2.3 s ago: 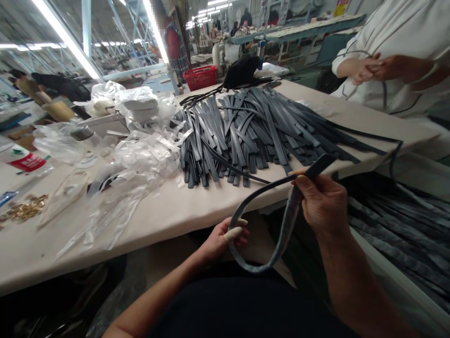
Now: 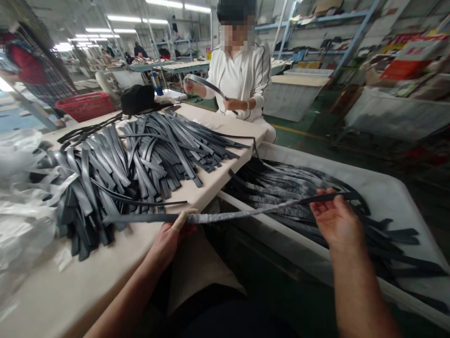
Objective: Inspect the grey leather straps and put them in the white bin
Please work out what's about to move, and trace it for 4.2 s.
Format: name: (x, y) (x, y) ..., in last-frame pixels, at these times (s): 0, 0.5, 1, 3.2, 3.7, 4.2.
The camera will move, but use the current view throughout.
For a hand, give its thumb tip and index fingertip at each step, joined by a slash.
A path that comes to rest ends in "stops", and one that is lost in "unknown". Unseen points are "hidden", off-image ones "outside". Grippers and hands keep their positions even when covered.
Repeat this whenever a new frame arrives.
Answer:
clear plastic sleeve: hidden hidden hidden outside (29, 335) outside
left hand: (189, 211)/(196, 213) (231, 215)/(235, 213) (162, 288)/(172, 278) outside outside outside

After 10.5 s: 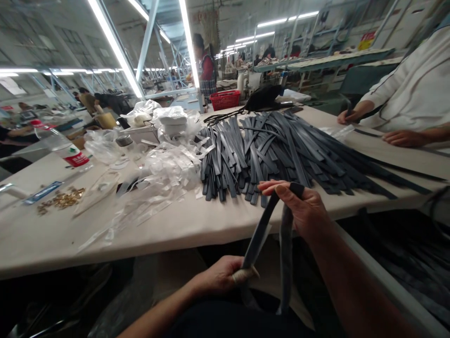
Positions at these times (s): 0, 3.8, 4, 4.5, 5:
clear plastic sleeve: hidden (186, 206) (198, 211) (188, 223) (198, 230)
left hand: (254, 269)/(259, 270) (182, 224)/(179, 230) (191, 238)/(187, 242) (182, 238)/(189, 223) (206, 249)/(213, 252)
right hand: (275, 186)/(264, 194) (237, 243)/(231, 234) (199, 216)/(189, 224) (185, 203)/(185, 211) (184, 205)/(186, 217)

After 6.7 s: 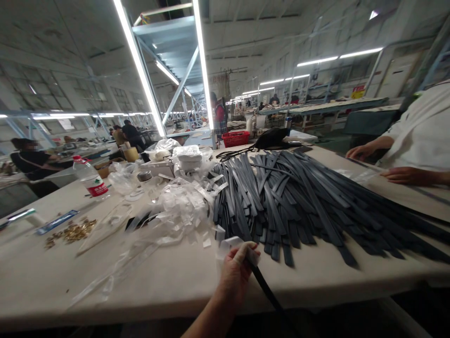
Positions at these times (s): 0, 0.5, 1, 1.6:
clear plastic sleeve: (231, 246) (244, 269) (248, 281) (249, 272)
grey leather strap: (271, 296) (265, 317) (298, 298) (314, 297)
left hand: (247, 244)/(251, 245) (271, 282)/(277, 284) (264, 286)/(270, 285) (264, 283)/(263, 288)

